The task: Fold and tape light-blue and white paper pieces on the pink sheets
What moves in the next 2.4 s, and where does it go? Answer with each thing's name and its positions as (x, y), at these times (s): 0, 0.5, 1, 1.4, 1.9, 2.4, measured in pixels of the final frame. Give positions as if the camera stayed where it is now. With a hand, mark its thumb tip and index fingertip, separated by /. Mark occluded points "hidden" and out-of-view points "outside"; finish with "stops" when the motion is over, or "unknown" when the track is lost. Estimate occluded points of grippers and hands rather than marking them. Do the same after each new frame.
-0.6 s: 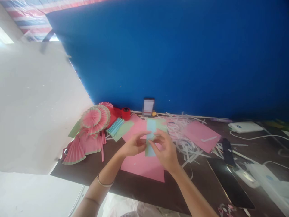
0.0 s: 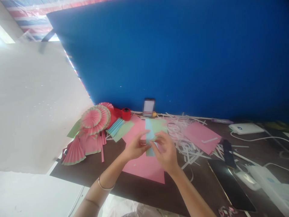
light-blue and green paper piece: (150, 137) (152, 140) (154, 141) stops
left hand: (151, 145)/(151, 131) (153, 151)/(154, 133) (153, 152)/(156, 135) (153, 154)/(157, 136) (154, 150)/(157, 137) (155, 149)/(157, 138)

